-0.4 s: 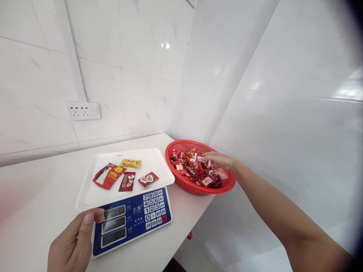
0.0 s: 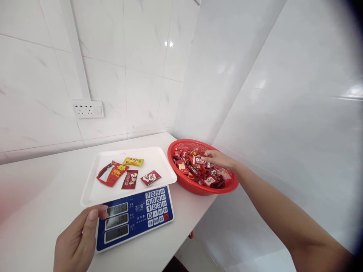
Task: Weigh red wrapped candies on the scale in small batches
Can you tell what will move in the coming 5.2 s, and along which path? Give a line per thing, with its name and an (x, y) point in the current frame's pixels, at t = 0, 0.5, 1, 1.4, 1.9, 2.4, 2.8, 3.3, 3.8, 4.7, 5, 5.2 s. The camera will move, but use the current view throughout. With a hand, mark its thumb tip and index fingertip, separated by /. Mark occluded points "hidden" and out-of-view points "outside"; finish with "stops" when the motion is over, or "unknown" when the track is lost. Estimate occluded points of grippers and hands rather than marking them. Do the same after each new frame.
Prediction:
bright red packet with yellow lettering: (112, 173) (112, 173) (112, 173) (112, 173) (112, 173) (112, 173) (112, 173) (112, 173) (124, 172) (70, 195) hidden hidden
red candy packet with white emblem: (151, 178) (151, 178) (151, 178) (151, 178) (151, 179) (148, 172) stops
dark red candy packet: (200, 159) (199, 157) (187, 156) (158, 162) (139, 177) stops
left hand: (96, 212)/(102, 215) (98, 211)/(104, 213) (72, 214)/(91, 212) (72, 213)/(92, 211) (73, 213)/(92, 211) (75, 212)/(93, 209) (73, 213)/(93, 210) (87, 194)/(91, 186) (137, 173)/(121, 163) outside (39, 174)/(34, 165) (108, 164)/(114, 158)
right hand: (199, 158)/(208, 160) (199, 154)/(202, 159) (189, 153)/(190, 156) (160, 158)/(162, 162) (156, 179)/(155, 176) (152, 173)/(150, 170) (159, 169)/(158, 169) (177, 195)/(176, 205) (176, 195)/(173, 201) stops

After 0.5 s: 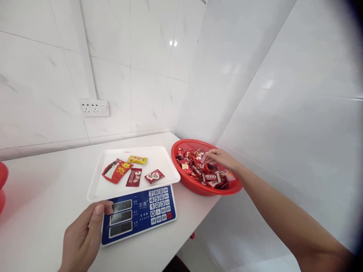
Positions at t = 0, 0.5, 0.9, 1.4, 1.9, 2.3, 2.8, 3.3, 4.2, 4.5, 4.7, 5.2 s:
bright red packet with yellow lettering: (117, 171) (117, 171) (117, 171) (117, 171) (117, 171) (117, 171) (117, 171) (129, 169) (81, 188) hidden hidden hidden
yellow wrapped candy: (137, 159) (137, 159) (137, 159) (137, 159) (137, 159) (137, 159) (137, 159) (137, 159) (137, 159) (137, 159) (137, 159) (106, 148)
red candy packet with white emblem: (154, 176) (154, 176) (154, 176) (155, 177) (152, 170) stops
dark red candy packet: (203, 157) (191, 155) (162, 160) (143, 174) stops
left hand: (104, 206)/(109, 208) (79, 208)/(98, 207) (80, 207)/(98, 205) (81, 207)/(99, 205) (82, 206)/(100, 204) (81, 206)/(99, 205) (94, 189)/(98, 182) (141, 171)/(126, 160) outside (49, 168)/(44, 160) (113, 161)/(119, 155) (103, 150)/(107, 146)
right hand: (203, 153)/(205, 159) (192, 152)/(194, 156) (164, 156)/(166, 160) (159, 177)/(159, 174) (156, 171)/(154, 168) (163, 167)/(162, 167) (180, 194)/(180, 203) (179, 193)/(176, 200) (179, 194)/(176, 202) (180, 193)/(177, 200) stops

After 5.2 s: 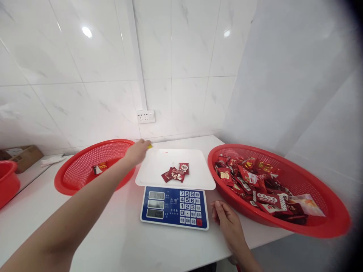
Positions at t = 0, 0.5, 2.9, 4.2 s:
yellow wrapped candy: (149, 147) (83, 173) stops
small bunch of red candy packets: hidden hidden (239, 150) (181, 170)
left hand: (147, 148)/(151, 145) (183, 180)/(182, 172) unknown
right hand: (216, 202)/(212, 208) (218, 205)/(212, 210) (233, 154)/(231, 149) (206, 149)/(206, 140)

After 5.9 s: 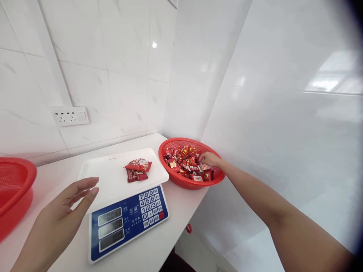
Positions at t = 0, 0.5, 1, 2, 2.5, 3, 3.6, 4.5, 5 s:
red candy packet with round white emblem: hidden hidden hidden (190, 157) (151, 153) (121, 192) stops
red candy packet with long white label: hidden hidden hidden hidden hidden (134, 161) (128, 155) (120, 161) (120, 159)
right hand: (201, 164)/(198, 163) (195, 148)/(193, 149) (185, 149)/(184, 152) (193, 159)/(188, 154) (156, 157)/(157, 156) (134, 163)/(136, 163) (129, 157)/(131, 159) (126, 160)/(120, 160) (126, 159)/(120, 158)

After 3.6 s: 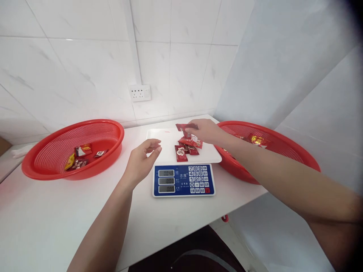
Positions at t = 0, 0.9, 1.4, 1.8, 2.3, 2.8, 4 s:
red candy packet with long white label: (185, 127) (176, 132) (178, 130) (177, 133) (177, 149) stops
right hand: (186, 129)/(186, 132) (182, 132)/(176, 131) (183, 130)/(177, 129) (183, 132)/(176, 133) (193, 134)/(183, 128) (212, 133)/(205, 127) (202, 148)/(198, 143)

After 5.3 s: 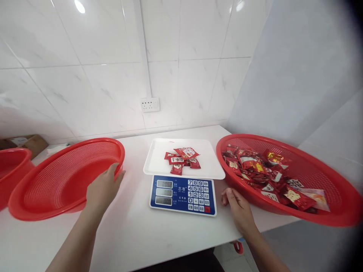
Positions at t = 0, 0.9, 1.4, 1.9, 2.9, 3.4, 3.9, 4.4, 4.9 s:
small bunch of red candy packets: (193, 162) (193, 162) (193, 162) (193, 162) (186, 152) hidden hidden hidden hidden
large red and white snack packet: (187, 153) (156, 133) (116, 176) (116, 176) (116, 176) hidden hidden hidden hidden
red candy packet with long white label: (177, 160) (177, 160) (178, 160) (179, 157) (124, 169) stops
left hand: (122, 169)/(118, 165) (152, 138)/(150, 135) (182, 163)/(178, 151) (183, 161)/(183, 153) (188, 155)/(190, 148) (145, 155)/(139, 141) (155, 172)/(151, 159) (153, 170)/(149, 160) (154, 169)/(149, 160)
right hand: (226, 188)/(223, 197) (223, 191)/(218, 196) (223, 191)/(217, 196) (223, 191)/(216, 195) (225, 190)/(217, 194) (239, 196)/(230, 192) (267, 197)/(243, 175) (260, 179)/(248, 172) (265, 154)/(263, 155)

